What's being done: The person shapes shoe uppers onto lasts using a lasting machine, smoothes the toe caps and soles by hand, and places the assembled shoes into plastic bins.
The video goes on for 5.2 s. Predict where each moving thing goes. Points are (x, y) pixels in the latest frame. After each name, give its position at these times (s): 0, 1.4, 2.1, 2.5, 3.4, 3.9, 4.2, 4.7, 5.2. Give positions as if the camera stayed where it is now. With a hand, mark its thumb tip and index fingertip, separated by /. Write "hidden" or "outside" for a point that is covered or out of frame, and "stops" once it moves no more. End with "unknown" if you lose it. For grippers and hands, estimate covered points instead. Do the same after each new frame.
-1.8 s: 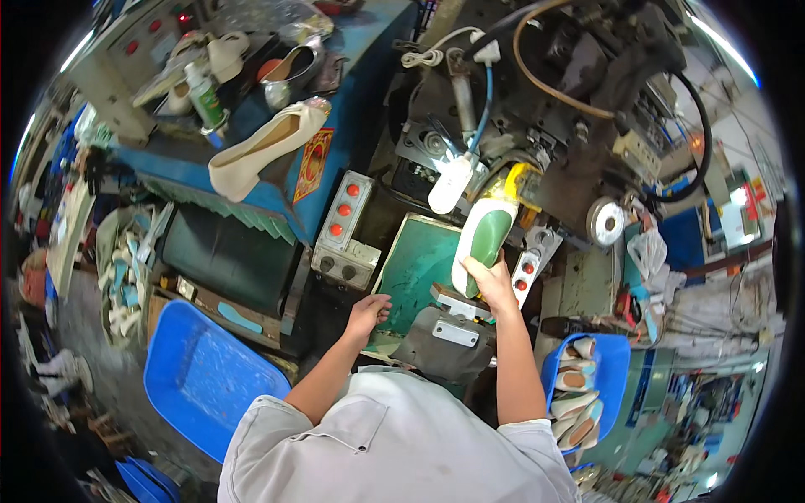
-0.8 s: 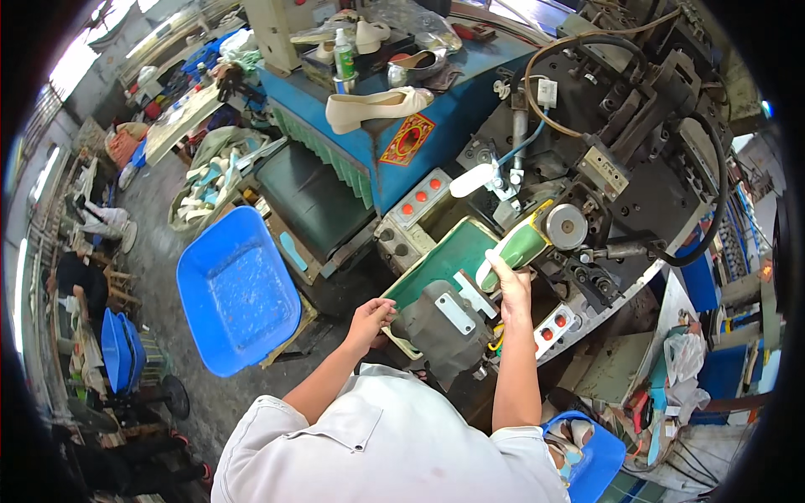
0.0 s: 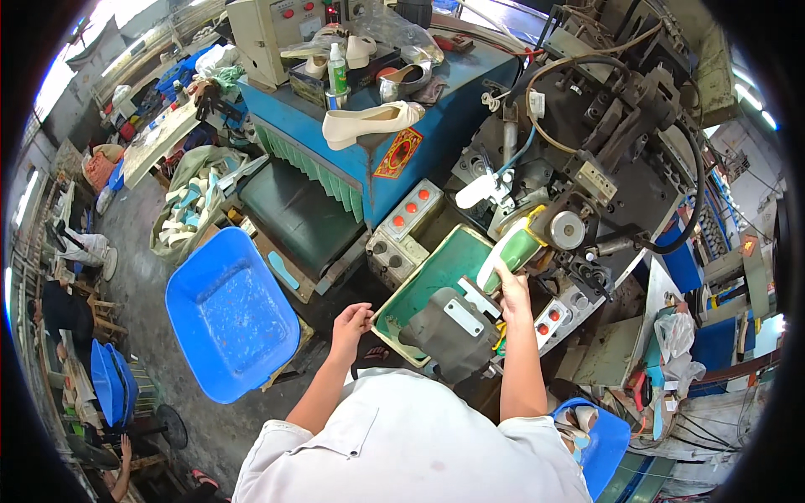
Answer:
cream shoe with gold toe cap on green last: (513, 249) (511, 280) (472, 318) (486, 356) (468, 343) (479, 350) (475, 349) (477, 334) (469, 340)
left hand: (364, 308)/(371, 306) (463, 214)/(458, 173) (469, 300)/(490, 285) (489, 364)/(506, 339) (468, 354)/(482, 328) (476, 366)/(490, 343) (476, 369)/(487, 334) (474, 339)/(483, 319) (469, 345)/(478, 325)
right hand: (496, 258)/(498, 253) (532, 285)/(506, 281) (505, 336)/(524, 317) (500, 361)/(511, 334) (481, 348)/(474, 316) (486, 349)/(484, 318) (475, 355)/(478, 315) (477, 336)/(484, 310) (472, 346)/(477, 313)

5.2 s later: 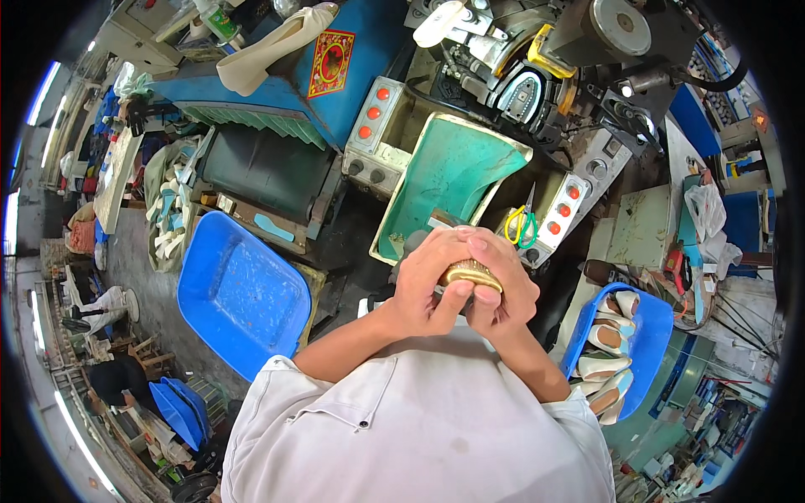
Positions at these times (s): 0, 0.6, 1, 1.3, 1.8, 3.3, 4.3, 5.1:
cream shoe with gold toe cap on green last: (470, 275) (496, 286) (479, 272) (465, 242) (469, 269) (545, 382) (622, 404) (624, 398)
left hand: (472, 280)/(479, 248) (500, 297)/(506, 264) (481, 279)/(487, 242) (460, 225)/(467, 203) (410, 201)/(477, 208) (540, 284)/(583, 290) (556, 384)/(563, 366) (540, 402)/(551, 394)
right hand: (474, 286)/(472, 236) (515, 301)/(507, 245) (494, 269)/(484, 227) (455, 284)/(497, 198) (477, 311)/(514, 268) (505, 421)/(568, 421) (614, 406)/(620, 410) (541, 455)/(551, 462)

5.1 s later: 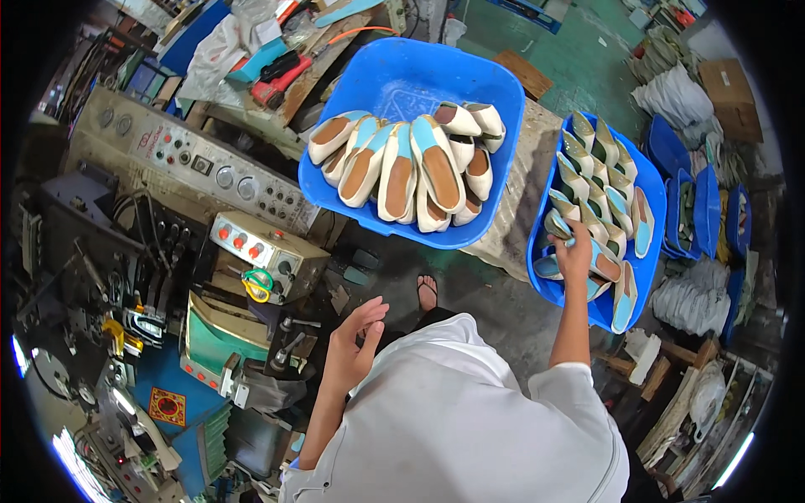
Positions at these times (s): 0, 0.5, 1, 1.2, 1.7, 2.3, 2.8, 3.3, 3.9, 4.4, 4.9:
cream shoe with gold toe cap on green last: (560, 226) (317, 374) (247, 435) (256, 430) (255, 423) (237, 422) (225, 433) (230, 424) (179, 327) stops
left hand: (378, 324)/(379, 301) (314, 414)/(277, 390) (264, 444)/(245, 448) (265, 445)/(248, 449) (261, 439)/(253, 451) (248, 443)/(241, 451) (230, 455)/(218, 459) (242, 434)/(204, 427) (164, 334)/(172, 333) (159, 332)/(168, 331) (167, 330)/(180, 323)
right hand: (552, 237)/(567, 221) (342, 382)/(313, 378) (258, 433)/(239, 442) (273, 417)/(251, 423) (267, 398)/(254, 402) (246, 406)/(222, 406) (243, 419)/(220, 410) (241, 414)/(218, 404) (158, 310)/(170, 301) (152, 311)/(166, 303) (156, 316)/(178, 312)

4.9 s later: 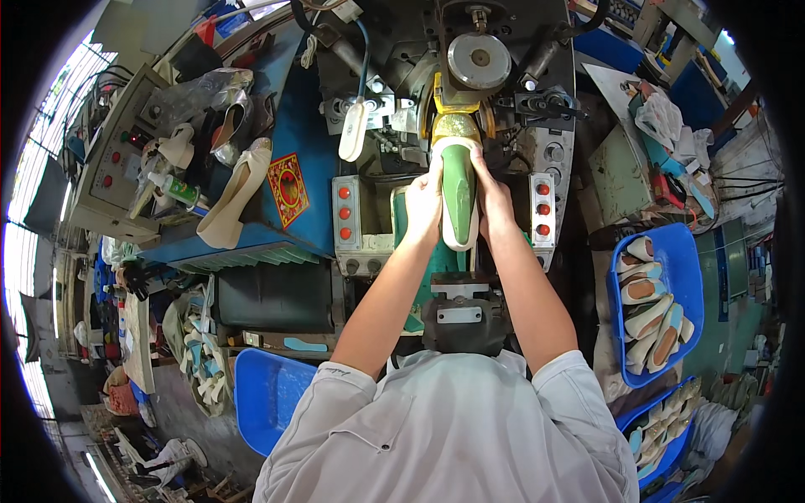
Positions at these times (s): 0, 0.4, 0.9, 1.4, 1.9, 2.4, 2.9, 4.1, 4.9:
cream shoe with gold toe cap on green last: (458, 182) (454, 182) (455, 185) (454, 168) (455, 162) (451, 164) (456, 179) (459, 185) (448, 187)
left hand: (438, 162)/(442, 173) (433, 169)/(420, 170) (448, 155)/(438, 124) (447, 186)/(438, 155) (445, 185)/(436, 153) (439, 180)/(419, 154) (363, 128)/(345, 132) (442, 192)/(451, 199) (392, 296)/(401, 290)
right hand: (475, 150)/(464, 170) (472, 160)/(468, 180) (468, 160)/(468, 122) (447, 186)/(470, 150) unknown

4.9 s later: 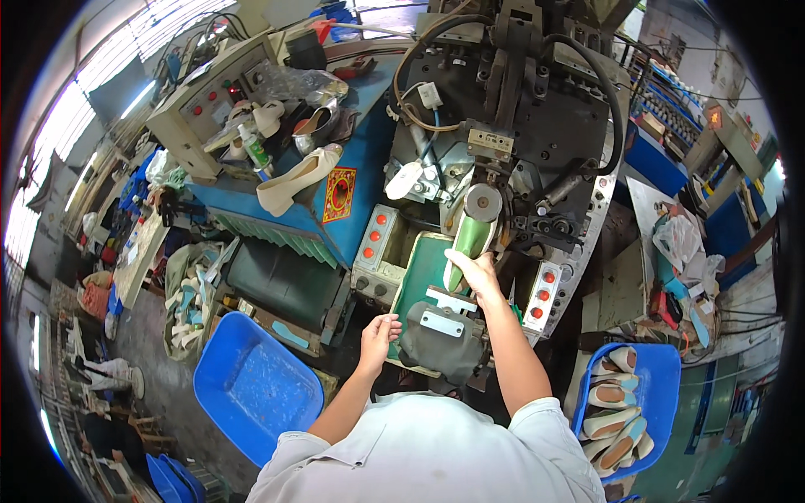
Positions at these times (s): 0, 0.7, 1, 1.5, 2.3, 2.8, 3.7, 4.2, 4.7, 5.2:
cream shoe with gold toe cap on green last: (468, 245) (473, 241) (472, 274) (456, 327) (457, 374) (316, 364) hidden hidden hidden (302, 392)
cream shoe with gold toe cap on green last: hidden hidden hidden hidden hidden hidden outside outside outside (542, 428)
left hand: (386, 317)/(397, 317) (397, 300)/(405, 298) (433, 277)/(429, 259) (455, 329)/(466, 296) (475, 381)/(467, 349) (326, 365)/(318, 355) (304, 302)/(301, 294) (420, 328)/(422, 313) (457, 376)/(466, 374) (472, 420)/(496, 389)
right hand: (448, 252)/(464, 246) (491, 232)/(476, 234) (484, 270)/(477, 278) (481, 338)/(493, 324) (479, 382)/(451, 352) (352, 382)/(343, 365) (559, 500)/(568, 502) outside outside (519, 448)/(538, 426)

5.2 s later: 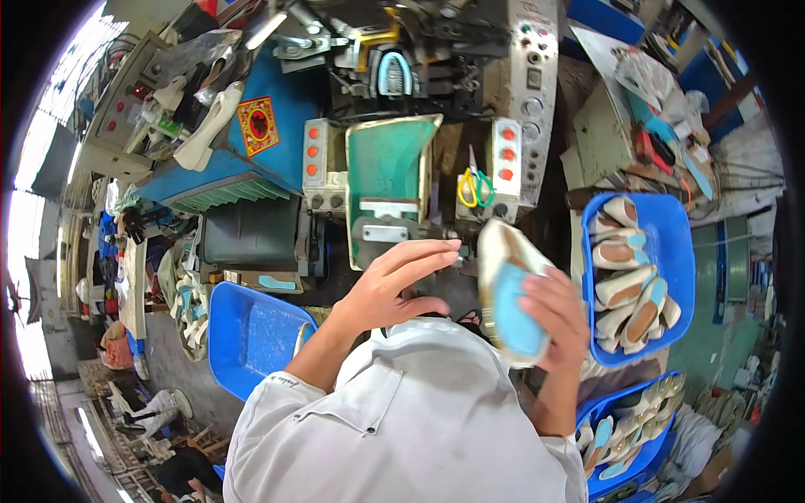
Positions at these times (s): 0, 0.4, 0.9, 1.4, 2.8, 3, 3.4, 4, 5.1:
cream shoe with gold toe cap on green last: (513, 294) (327, 241) (344, 236) (341, 207) (338, 132) (354, 113) (372, 100) (371, 97) (388, 103)
left hand: (445, 306)/(455, 258) (357, 276)/(350, 250) (350, 264)/(337, 251) (355, 238)/(333, 220) (389, 178)/(384, 146) (389, 112)/(388, 110) (389, 80)/(391, 91) (387, 76)/(394, 91) (383, 99)/(396, 113)
right hand: (512, 332)/(525, 298) (396, 284)/(364, 268) (415, 281)/(397, 248) (406, 253)/(409, 230) (402, 178)/(417, 134) (418, 101)/(419, 105) (424, 73)/(423, 88) (421, 70)/(422, 87) (422, 101)/(420, 121)

